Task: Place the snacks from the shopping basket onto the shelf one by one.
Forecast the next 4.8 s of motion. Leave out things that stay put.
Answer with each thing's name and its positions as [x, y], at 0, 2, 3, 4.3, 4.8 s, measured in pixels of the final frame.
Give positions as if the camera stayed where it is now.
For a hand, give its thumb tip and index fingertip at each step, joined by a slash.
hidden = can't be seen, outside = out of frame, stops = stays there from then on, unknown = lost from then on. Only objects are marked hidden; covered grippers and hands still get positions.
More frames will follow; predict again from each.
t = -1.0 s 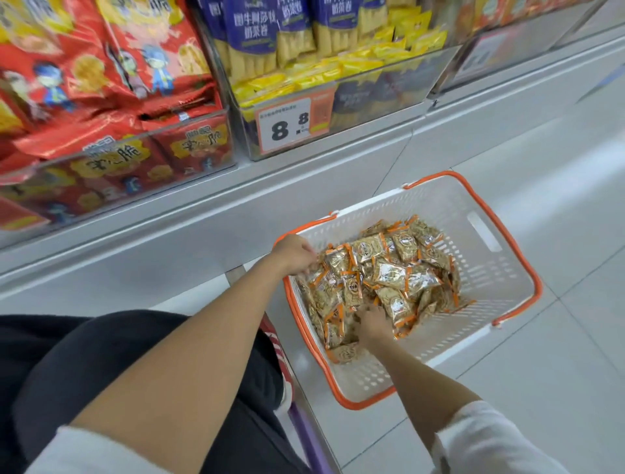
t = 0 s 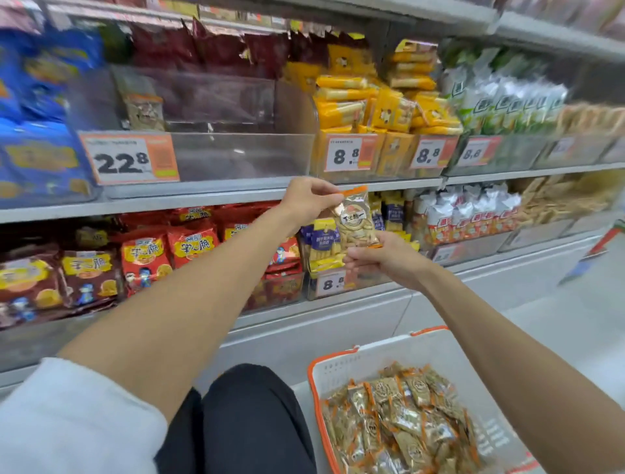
orange-edged seed snack packet: [355, 219] [178, 124] [145, 132] [143, 121] [143, 121]
left hand: [342, 201]/[341, 197] [136, 112]/[141, 104] [133, 114]/[140, 106] [362, 289]/[360, 285] [352, 376]/[355, 375]
right hand: [347, 256]/[346, 250] [182, 145]/[182, 138] [160, 156]/[160, 151] [369, 295]/[370, 290] [381, 440]/[390, 419]

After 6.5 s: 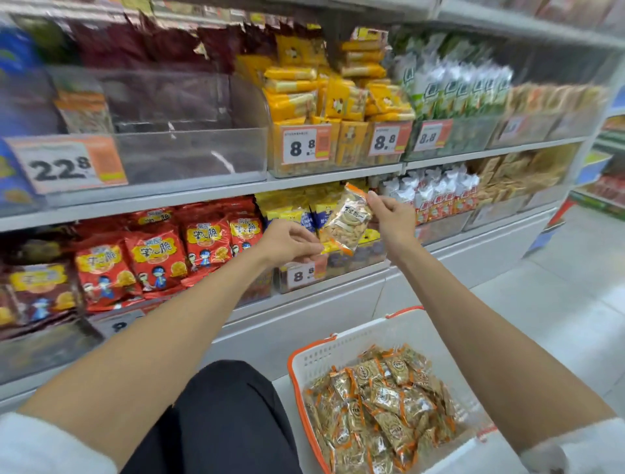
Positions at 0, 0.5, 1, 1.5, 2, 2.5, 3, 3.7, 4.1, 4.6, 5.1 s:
orange-edged seed snack packet: [348, 218] [300, 160] [146, 60] [94, 131] [85, 135] [77, 123] stops
orange-edged seed snack packet: hidden hidden hidden hidden hidden hidden hidden [356, 464] [352, 464] [339, 302] [294, 234]
left hand: [323, 251]/[318, 247] [292, 173]/[287, 171] [137, 51]/[137, 42] [83, 115]/[86, 109] [66, 106]/[83, 104] [135, 92]/[117, 86] [281, 202]/[274, 198] [328, 380]/[330, 380] [334, 372]/[335, 374] [326, 303]/[326, 294] [280, 232]/[284, 223]
right hand: [368, 196]/[359, 208] [302, 165]/[305, 167] [167, 90]/[159, 72] [113, 148]/[128, 147] [113, 151]/[109, 149] [167, 95]/[166, 89] [299, 219]/[306, 214] [368, 439]/[372, 439] [367, 461]/[368, 472] [358, 295]/[357, 303] [317, 228]/[311, 236]

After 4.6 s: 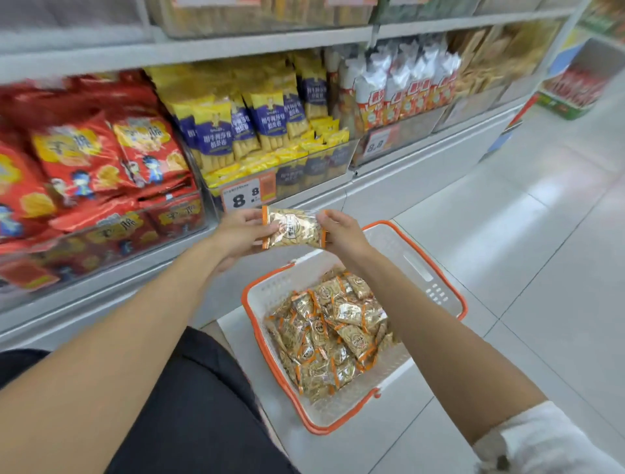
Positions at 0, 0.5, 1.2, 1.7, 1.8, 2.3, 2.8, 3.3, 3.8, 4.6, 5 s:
orange-edged seed snack packet: [294, 228] [214, 135] outside outside outside outside outside stops
orange-edged seed snack packet: hidden hidden hidden hidden hidden hidden hidden hidden hidden [314, 378] [309, 269]
left hand: [278, 230]/[276, 219] [193, 134]/[198, 118] outside outside outside outside outside [138, 52]/[116, 38] [295, 283]/[294, 288] [302, 295]/[303, 298] [302, 290]/[300, 281]
right hand: [316, 217]/[316, 227] [251, 125]/[244, 139] outside outside outside outside outside [193, 73]/[198, 66] [326, 311]/[325, 305] [304, 381]/[315, 388] [319, 260]/[314, 276]

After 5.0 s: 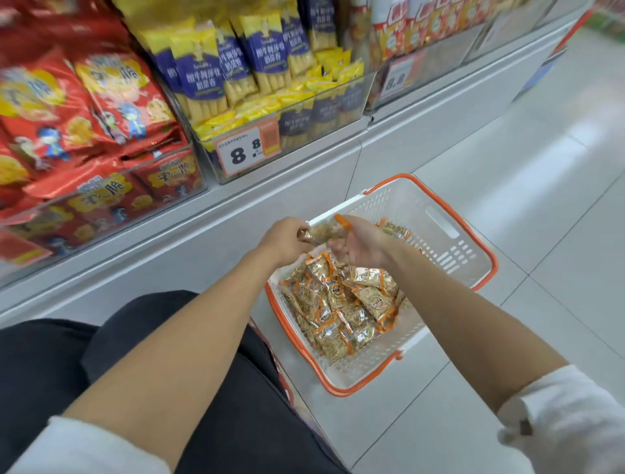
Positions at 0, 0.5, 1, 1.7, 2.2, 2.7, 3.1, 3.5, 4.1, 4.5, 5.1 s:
orange-edged seed snack packet: [322, 231] [273, 109] outside outside outside outside outside outside outside outside outside
left hand: [315, 253]/[313, 243] [251, 116]/[248, 121] outside outside outside outside outside outside outside outside outside
right hand: [333, 220]/[328, 237] [286, 107]/[281, 115] outside outside outside outside outside outside outside outside outside

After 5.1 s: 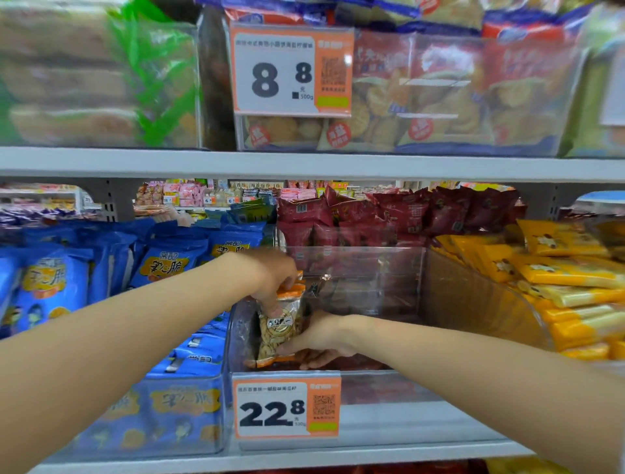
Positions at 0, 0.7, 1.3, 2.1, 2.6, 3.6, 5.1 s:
orange-edged seed snack packet: hidden hidden hidden hidden outside outside [328, 293]
left hand: [279, 318]/[289, 286] [272, 304]/[285, 287] [378, 318]/[372, 324] outside outside outside [320, 263]/[322, 255]
right hand: [277, 353]/[285, 346] [296, 362]/[293, 358] [409, 320]/[420, 317] outside outside outside [332, 313]/[344, 308]

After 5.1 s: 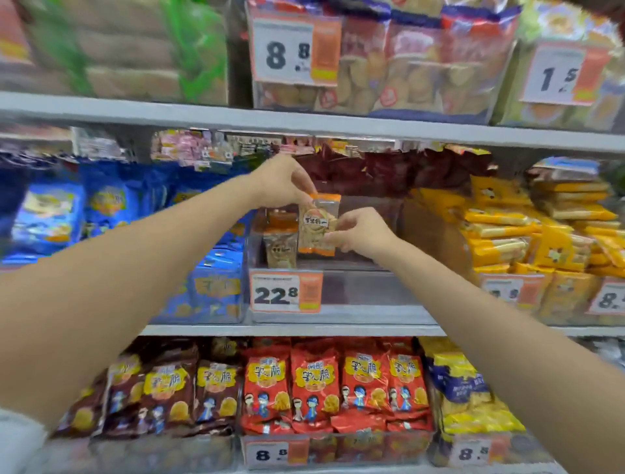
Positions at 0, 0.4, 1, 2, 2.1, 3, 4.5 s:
orange-edged seed snack packet: [318, 225] [282, 258] [279, 258] [305, 258] [305, 258] hidden hidden
left hand: [314, 202]/[315, 197] [278, 238]/[279, 234] [274, 237]/[279, 233] [476, 374]/[478, 372] [501, 425]/[502, 422] outside outside
right hand: [321, 241]/[331, 238] [292, 274]/[295, 272] [286, 274]/[284, 275] [483, 400]/[490, 394] [505, 451]/[508, 438] outside outside

